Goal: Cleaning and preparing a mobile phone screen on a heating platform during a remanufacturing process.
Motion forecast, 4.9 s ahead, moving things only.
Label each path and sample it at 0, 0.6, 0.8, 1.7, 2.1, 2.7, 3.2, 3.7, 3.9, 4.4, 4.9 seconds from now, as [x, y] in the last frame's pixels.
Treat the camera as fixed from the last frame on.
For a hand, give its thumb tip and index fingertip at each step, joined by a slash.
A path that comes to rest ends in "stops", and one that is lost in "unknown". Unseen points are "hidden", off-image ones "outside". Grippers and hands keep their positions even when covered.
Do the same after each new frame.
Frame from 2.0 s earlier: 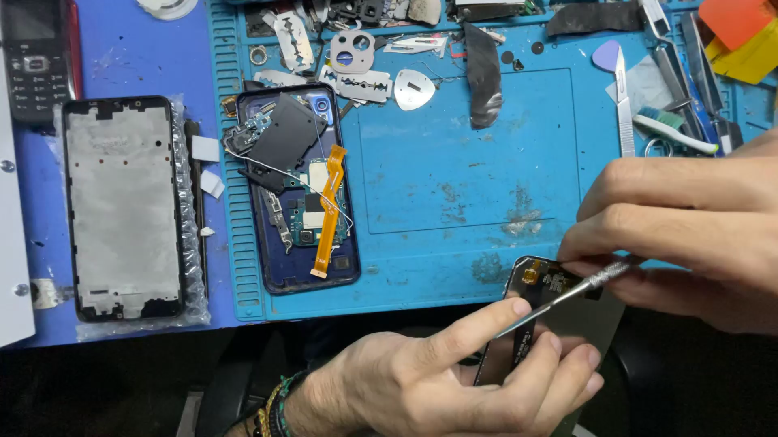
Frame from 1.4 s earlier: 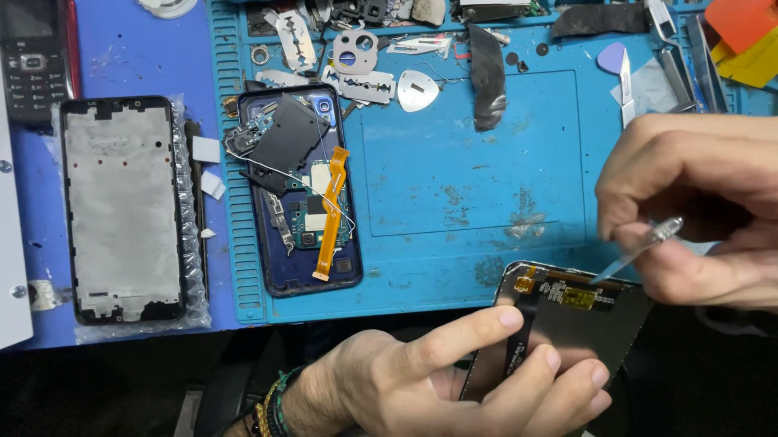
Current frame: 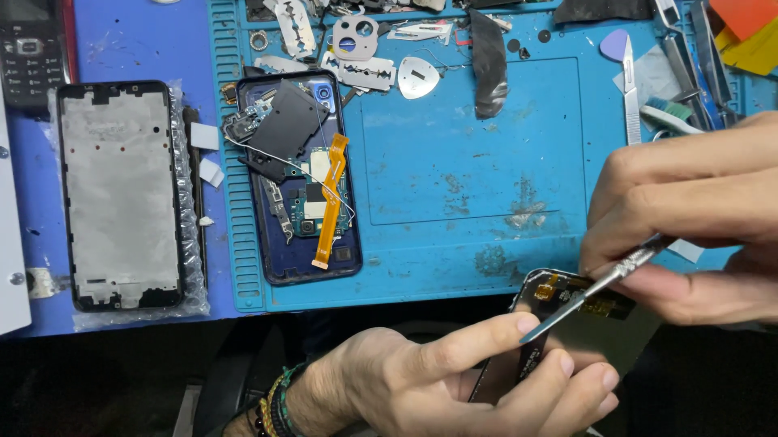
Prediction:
phone screen panel with flex cable: [571, 346] [586, 356] [586, 356] [577, 323] [549, 289] [490, 220] [501, 241] [525, 252] [522, 239] [498, 239] [441, 194]
metal pry tool: [602, 285] [611, 236] [616, 234] [667, 181] [737, 131] [713, 228] [734, 259] [713, 209] [707, 215] [656, 223] [642, 181]
left hand: [578, 360]/[616, 378] [568, 358]/[618, 399] [572, 362]/[617, 398] [558, 328]/[596, 364] [471, 326]/[413, 231] [486, 278]/[500, 257] [492, 295]/[493, 284] [503, 358]/[466, 371] [493, 333]/[466, 352] [473, 289]/[471, 222] [429, 245]/[316, 92]
right hand: [615, 274]/[616, 283] [597, 283]/[609, 302] [598, 283]/[601, 300] [608, 253]/[607, 265] [657, 179]/[644, 177] [661, 277]/[635, 259] [654, 265]/[665, 255] [661, 245]/[658, 269] [653, 264]/[655, 282] [596, 283]/[591, 268] [639, 206]/[630, 136]

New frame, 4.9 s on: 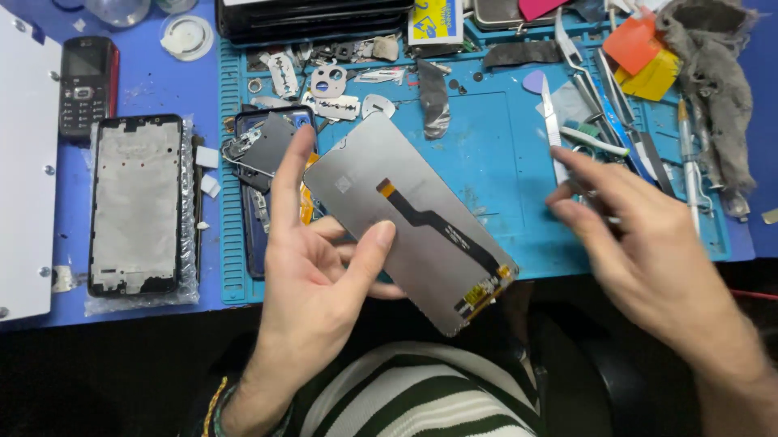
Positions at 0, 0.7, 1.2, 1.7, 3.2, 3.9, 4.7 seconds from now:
phone screen panel with flex cable: [411, 222] [435, 194] stops
metal pry tool: [581, 213] [549, 160] stops
frayed gray cloth: [711, 91] outside [699, 18] [658, 317] outside [412, 339] [393, 318]
left hand: [387, 243]/[307, 140] [419, 315]/[381, 201] [381, 322]/[386, 250] outside/[406, 263] [194, 400]/[246, 386] outside [329, 299]/[324, 290]
right hand: [559, 219]/[542, 167] [712, 21]/outside [743, 8]/outside [665, 278]/[680, 230] [421, 368]/[411, 289] [483, 282]/[439, 337] [425, 327]/[414, 304]

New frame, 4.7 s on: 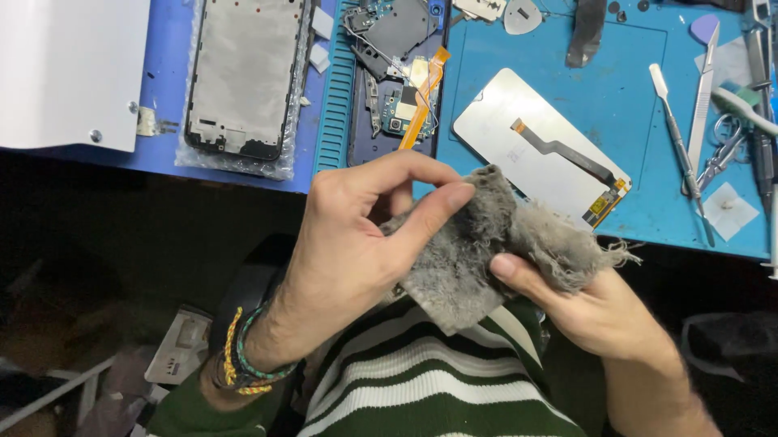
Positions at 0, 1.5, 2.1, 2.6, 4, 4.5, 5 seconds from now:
frayed gray cloth: [492, 249] [390, 275] [191, 300] [117, 334] [218, 228] [282, 232] [550, 315]
clear spray bottle: hidden hidden outside [371, 382] outside hidden hidden
left hand: [459, 204]/[458, 193] [380, 298]/[357, 275] [155, 286]/[170, 330] [52, 305]/[107, 373] [164, 223]/[192, 278] [231, 224]/[273, 202] [541, 293]/[545, 275]
right hand: [505, 269]/[495, 244] [436, 169]/[424, 127] outside [357, 370]/[349, 288] outside unknown

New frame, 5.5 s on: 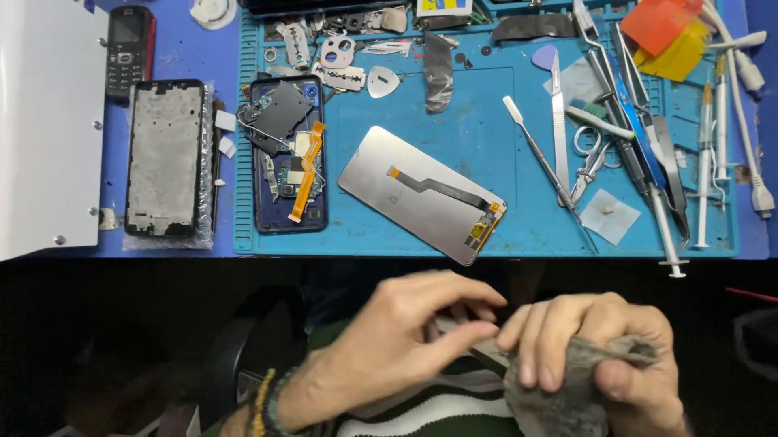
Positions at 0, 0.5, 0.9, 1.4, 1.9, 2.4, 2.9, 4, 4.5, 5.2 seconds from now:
phone screen panel with flex cable: [422, 195] [436, 210] [430, 218] [433, 176] [377, 170] [384, 170] [376, 166] [406, 199] [359, 167] [398, 208]
frayed gray cloth: [565, 382] [616, 317] [533, 215] [521, 189] [486, 235] [481, 230] [473, 239] [485, 166] [452, 222] [479, 157]
left hand: [476, 333]/[489, 296] [409, 255]/[421, 160] [402, 247]/[425, 178] [353, 238]/[277, 146] [353, 158]/[362, 128] [366, 163]/[363, 135] [355, 157]/[352, 128] [387, 189]/[379, 155] [345, 164]/[339, 131] [380, 198]/[371, 162]
right hand: [603, 366]/[591, 375] [628, 288]/[631, 279] [504, 213]/[503, 177] [480, 193]/[489, 178] [481, 209]/[473, 185] [464, 222]/[464, 206] [460, 222]/[464, 197] [459, 165]/[460, 148] [438, 217]/[436, 200] [451, 160]/[457, 153]

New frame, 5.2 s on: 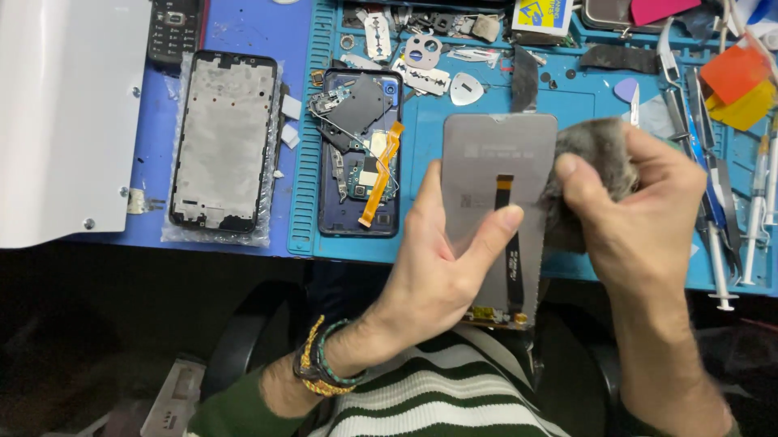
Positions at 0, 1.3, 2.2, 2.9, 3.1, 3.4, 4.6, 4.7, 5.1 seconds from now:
phone screen panel with flex cable: [496, 218] [454, 177] [495, 238] [477, 201] [449, 167] [483, 206] [472, 180] [491, 201] [499, 252]
frayed gray cloth: [590, 176] [544, 237] [603, 144] [572, 209] [544, 223] [577, 161] [563, 240] [582, 215] [624, 214]
left hand: [507, 210]/[496, 170] [470, 178]/[451, 148] [515, 249]/[497, 200] [499, 217]/[475, 166] [471, 170]/[445, 126] [499, 204]/[474, 152] [491, 191]/[464, 141] [506, 223]/[482, 169] [493, 287]/[484, 237]
right hand: [555, 175]/[561, 168] [525, 233]/[528, 219] [574, 138]/[576, 126] [549, 193]/[556, 174] [523, 217]/[525, 203] [542, 163]/[545, 144] [541, 228]/[546, 209] [564, 206]/[568, 185] [596, 212]/[595, 188]

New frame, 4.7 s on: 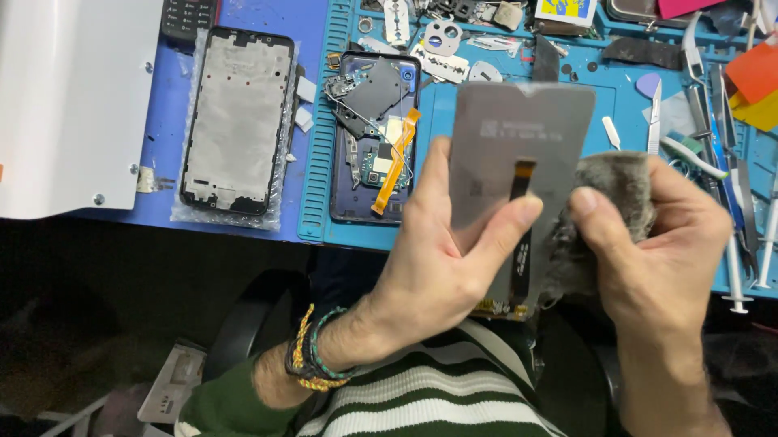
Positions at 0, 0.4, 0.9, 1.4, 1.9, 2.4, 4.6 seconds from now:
phone screen panel with flex cable: [513, 194] [518, 247] [492, 260] [504, 272] [517, 230] [469, 178] outside
frayed gray cloth: [602, 212] [645, 212] [613, 209] [598, 189] [666, 177] [631, 195] hidden
left hand: [529, 217]/[505, 160] [510, 282]/[502, 231] [486, 288]/[485, 240] [500, 298]/[497, 252] [439, 209]/[460, 136] [505, 171]/[489, 123] outside
right hand: [583, 202]/[588, 180] [616, 209]/[615, 185] [580, 218]/[581, 195] [565, 196]/[580, 173] [626, 163]/[639, 138] [619, 177]/[625, 153] outside

